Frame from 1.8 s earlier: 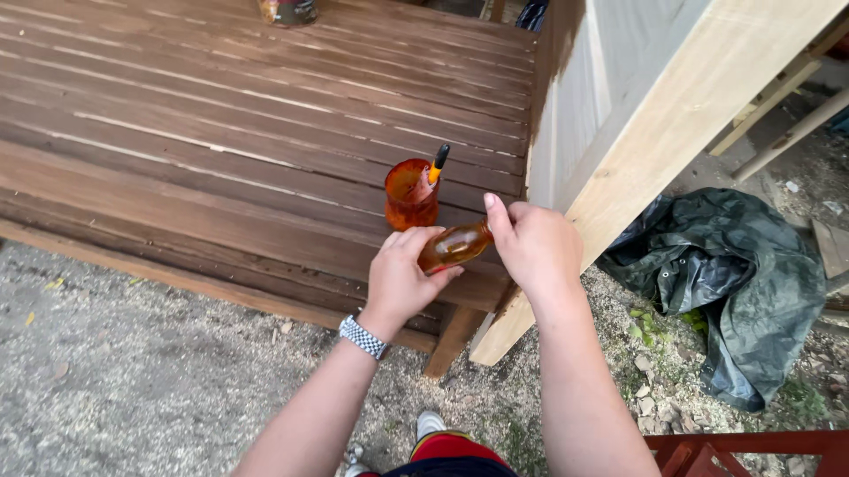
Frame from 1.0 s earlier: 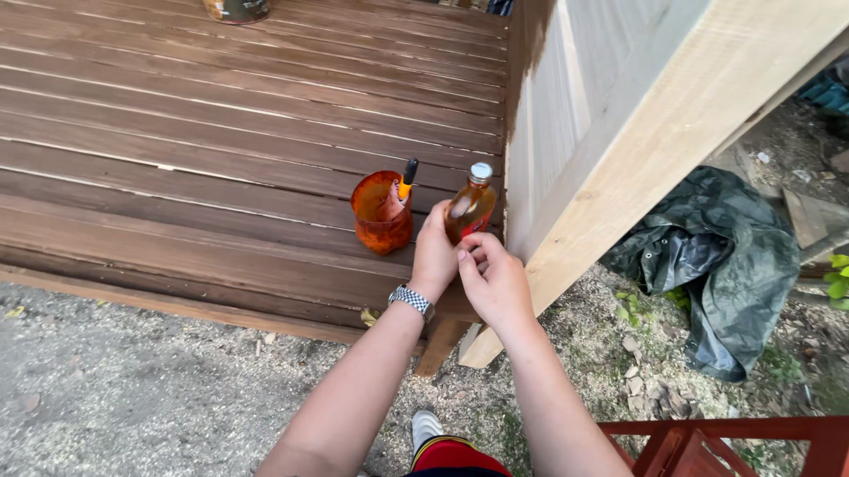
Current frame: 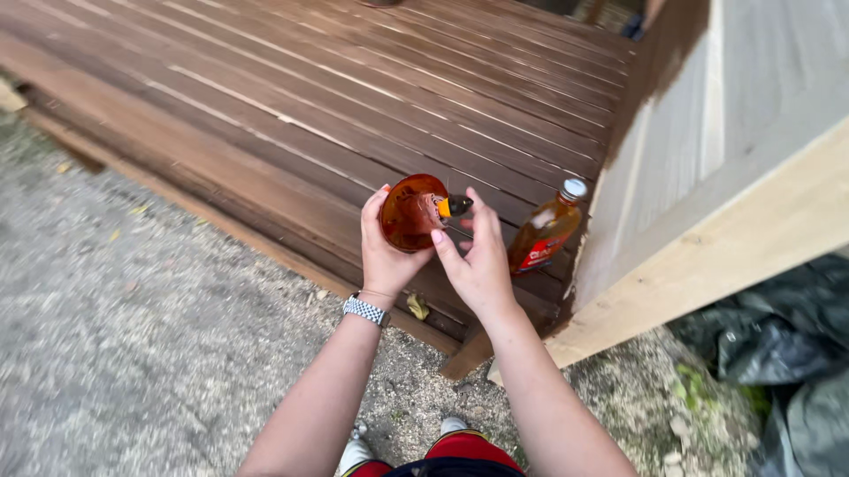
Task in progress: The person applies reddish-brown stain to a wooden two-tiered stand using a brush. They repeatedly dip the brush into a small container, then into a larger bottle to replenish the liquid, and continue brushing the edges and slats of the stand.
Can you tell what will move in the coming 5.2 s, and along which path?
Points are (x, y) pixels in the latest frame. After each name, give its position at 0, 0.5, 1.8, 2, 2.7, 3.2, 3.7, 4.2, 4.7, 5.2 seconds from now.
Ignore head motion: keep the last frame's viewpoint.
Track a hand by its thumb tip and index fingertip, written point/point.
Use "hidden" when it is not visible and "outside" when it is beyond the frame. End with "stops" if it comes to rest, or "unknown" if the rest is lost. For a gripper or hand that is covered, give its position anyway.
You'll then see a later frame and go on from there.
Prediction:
orange-stained cut plastic container: (413, 215) (364, 255) outside outside outside outside outside outside outside outside
cloth-wrapped brush with yellow and black handle: (439, 208) (397, 273) (479, 448) outside outside (816, 453) outside (705, 365) (635, 379) (645, 415)
left hand: (437, 238)/(385, 192) (391, 268)/(302, 256) (302, 429)/outside outside outside outside outside outside outside outside
right hand: (438, 235)/(472, 191) (394, 262)/(381, 253) (386, 414)/(380, 407) outside (547, 475)/outside (669, 462)/(657, 460) (703, 412)/(693, 413) (592, 300)/(601, 323) (545, 327)/(562, 349) (557, 368)/(573, 387)

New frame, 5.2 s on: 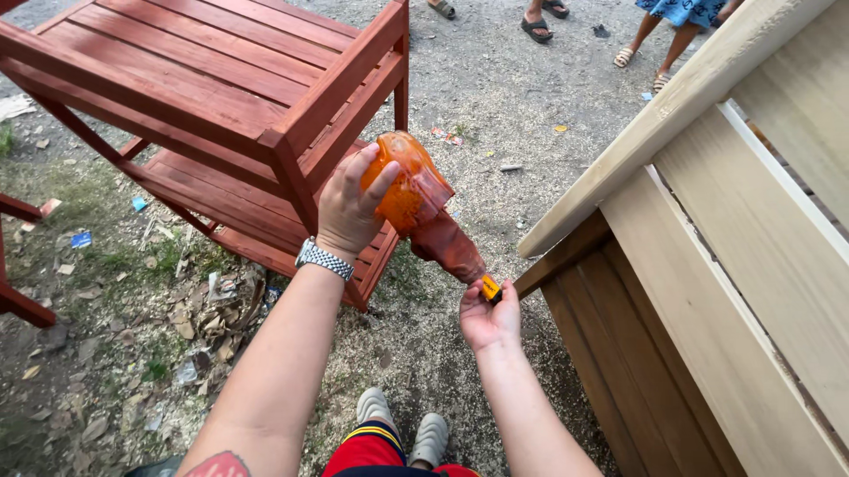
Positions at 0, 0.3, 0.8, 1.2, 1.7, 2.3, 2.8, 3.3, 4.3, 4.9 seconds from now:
orange-stained cut plastic container: (406, 183) (405, 168) (408, 146) (421, 127) (457, 154) (407, 177) (376, 171) (368, 170) (364, 183) (361, 186)
cloth-wrapped brush with yellow and black handle: (459, 260) (449, 252) (448, 238) (456, 221) (480, 182) (441, 210) (416, 158) (387, 171) (399, 128) (402, 147)
left hand: (380, 190)/(395, 163) (379, 169)/(399, 148) (391, 153)/(400, 123) (403, 142)/(419, 104) (447, 181)/(451, 124) (404, 197)/(389, 150) (387, 189)/(351, 167) (388, 179)/(363, 167) (385, 194)/(347, 180) (380, 198)/(344, 183)
right hand: (509, 279)/(489, 276) (493, 281)/(471, 275) (489, 268)/(469, 261) (503, 244)/(485, 241) (478, 177)/(479, 180) (452, 212)/(456, 207) (418, 176)/(431, 153) (396, 190)/(399, 163) (397, 146)/(408, 119) (400, 162)/(414, 140)

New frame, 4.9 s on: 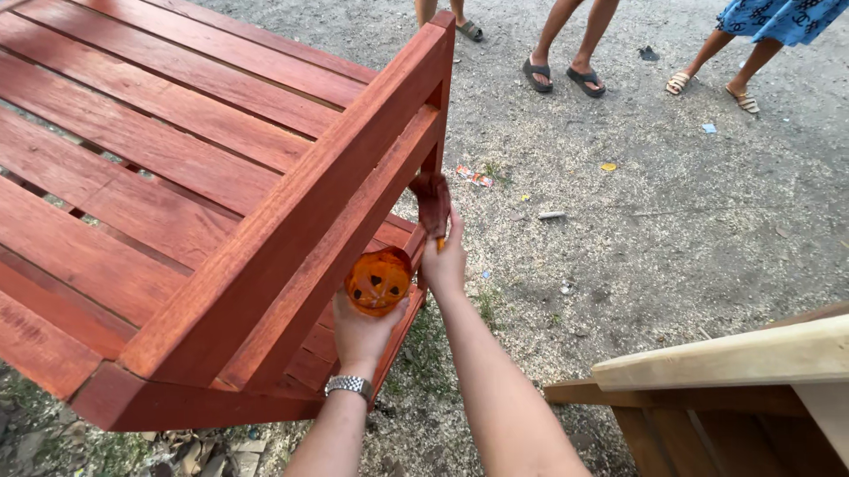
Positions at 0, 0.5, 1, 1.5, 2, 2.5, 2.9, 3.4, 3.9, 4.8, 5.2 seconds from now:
cloth-wrapped brush with yellow and black handle: (435, 216) (432, 194) (432, 188) (446, 185) (427, 211) (454, 204) (451, 198) (430, 219) (457, 206) (460, 162) (437, 242)
left hand: (406, 301)/(353, 276) (404, 299)/(351, 276) (399, 300)/(354, 284) (402, 300)/(354, 284) (404, 302)/(349, 283) (406, 305)/(350, 283) (405, 299)/(351, 278) (404, 312)/(346, 287) (401, 313)/(342, 293) (416, 304)/(360, 283) (411, 308)/(351, 290)
right hand: (433, 238)/(453, 207) (427, 226)/(452, 190) (436, 229)/(442, 188) (453, 231)/(458, 189) (429, 241)/(441, 205) (441, 235)/(465, 201) (444, 227)/(470, 188) (449, 261)/(430, 221) (458, 256)/(455, 214) (470, 216)/(476, 176) (452, 268)/(443, 238)

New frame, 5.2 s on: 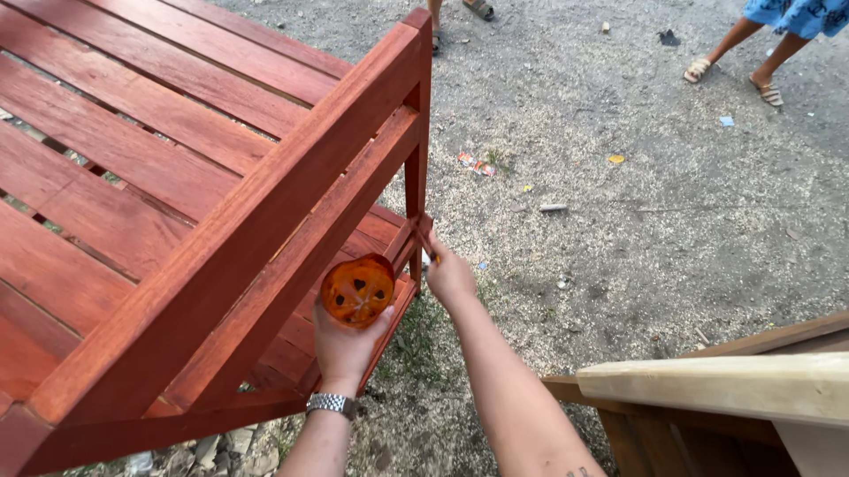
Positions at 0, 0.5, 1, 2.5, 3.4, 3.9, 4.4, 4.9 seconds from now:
orange-stained cut plastic container: (357, 290) (361, 300) (354, 347) outside outside (355, 458) (406, 368) (387, 329)
cloth-wrapped brush with yellow and black handle: (426, 238) (435, 220) (468, 234) (440, 196) outside (431, 449) (488, 332) (431, 289)
left hand: (391, 309)/(332, 288) (397, 317)/(335, 296) (391, 366)/(331, 343) outside outside outside/(314, 430) (431, 393)/(374, 356) (408, 345)/(369, 323)
right hand: (441, 266)/(433, 235) (449, 242)/(445, 207) (477, 271)/(481, 229) (442, 229)/(434, 197) outside outside/(445, 459) (488, 367)/(492, 343) (437, 315)/(442, 289)

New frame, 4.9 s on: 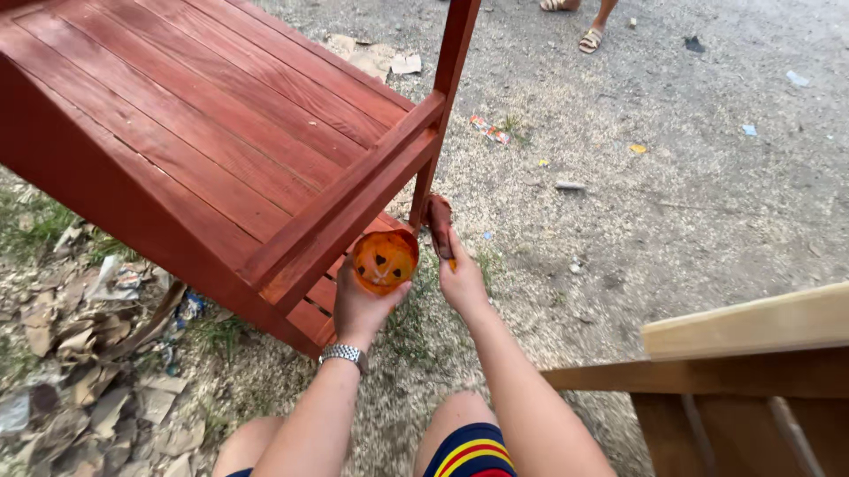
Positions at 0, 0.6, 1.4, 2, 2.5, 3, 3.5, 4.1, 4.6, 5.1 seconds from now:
orange-stained cut plastic container: (385, 261) (367, 281) (363, 254) (351, 266) (360, 266) (359, 263) (359, 262) (362, 265) (357, 268) (353, 263)
cloth-wrapped brush with yellow and black handle: (442, 231) (423, 194) (427, 187) (408, 216) (423, 196) (425, 180) (422, 179) (418, 186) (413, 246) (411, 212)
left hand: (409, 284)/(361, 251) (391, 303)/(340, 269) (387, 274)/(343, 244) (377, 285)/(331, 263) (385, 286)/(351, 264) (384, 282)/(340, 258) (383, 285)/(347, 262) (386, 282)/(342, 256) (382, 286)/(339, 263) (376, 281)/(331, 260)
right hand: (446, 262)/(454, 234) (421, 218)/(427, 198) (417, 210)/(430, 186) (404, 242)/(418, 219) (418, 231)/(421, 198) (416, 214)/(422, 181) (415, 205)/(424, 178) (412, 214)/(417, 181) (414, 268)/(416, 247) (407, 234)/(410, 210)

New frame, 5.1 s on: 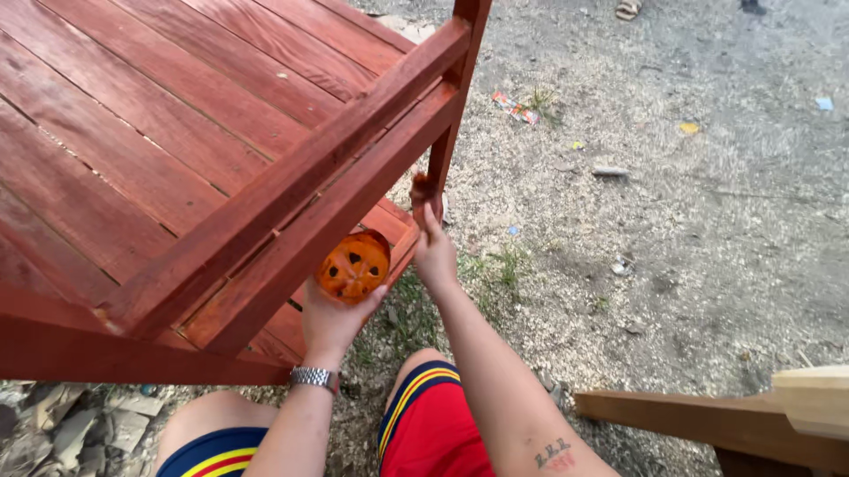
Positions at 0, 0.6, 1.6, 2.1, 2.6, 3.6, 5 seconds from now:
cloth-wrapped brush with yellow and black handle: (426, 203) (421, 215) (442, 185) (423, 235) (440, 200) (433, 205) (442, 224)
right hand: (422, 230)/(425, 200) (428, 231)/(440, 207) (429, 229)/(460, 198) (424, 261)/(430, 258) (435, 225)/(452, 194) (429, 236)/(452, 205) (440, 238)/(441, 215)

